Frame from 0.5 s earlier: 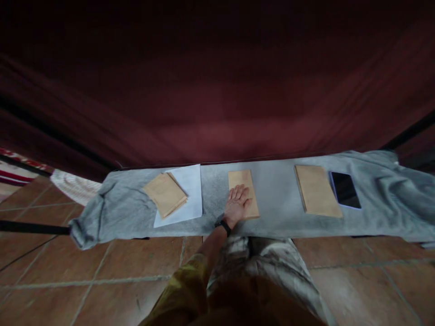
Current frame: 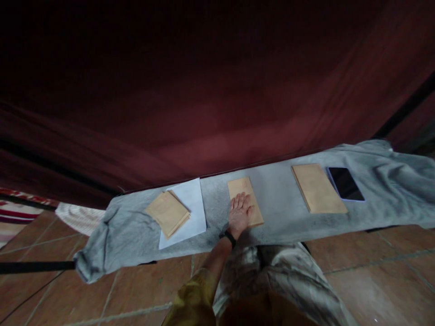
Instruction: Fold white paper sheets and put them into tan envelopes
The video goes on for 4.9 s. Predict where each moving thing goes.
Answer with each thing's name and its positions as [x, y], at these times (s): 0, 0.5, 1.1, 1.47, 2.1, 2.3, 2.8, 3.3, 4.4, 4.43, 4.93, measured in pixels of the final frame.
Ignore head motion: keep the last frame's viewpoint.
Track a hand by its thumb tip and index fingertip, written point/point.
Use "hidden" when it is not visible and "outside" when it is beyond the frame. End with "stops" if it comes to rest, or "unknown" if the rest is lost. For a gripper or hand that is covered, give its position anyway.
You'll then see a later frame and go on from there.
left hand: [251, 208]/[250, 196] [252, 196]/[250, 186] [253, 203]/[253, 193] [255, 228]/[254, 212] [254, 233]/[256, 226] [254, 234]/[257, 224] [249, 227]/[254, 220] [245, 227]/[252, 219] [256, 196]/[254, 186] [256, 197]/[254, 187] [250, 218]/[249, 205]

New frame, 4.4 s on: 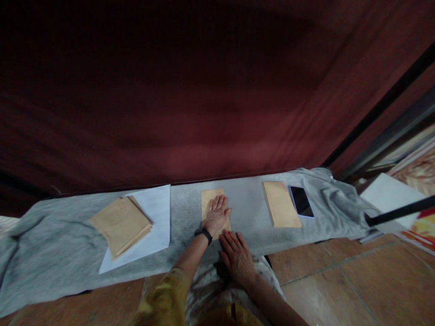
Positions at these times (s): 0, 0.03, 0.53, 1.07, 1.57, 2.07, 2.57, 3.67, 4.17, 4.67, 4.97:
tan envelope: [215, 212] [215, 212] [215, 212] [216, 213] [219, 205] [227, 213] [224, 214] stops
left hand: [228, 210]/[227, 199] [228, 211]/[226, 200] [219, 233]/[220, 219] [210, 238]/[207, 223] [222, 229]/[218, 214] unknown
right hand: [223, 253]/[220, 237] [223, 252]/[220, 237] [222, 252]/[220, 237] [223, 250]/[219, 235] [231, 230]/[225, 225] [232, 234]/[224, 240] [232, 238]/[226, 228] [217, 205]/[215, 195] [223, 225]/[217, 216] [231, 245]/[228, 227] [234, 253]/[231, 234]

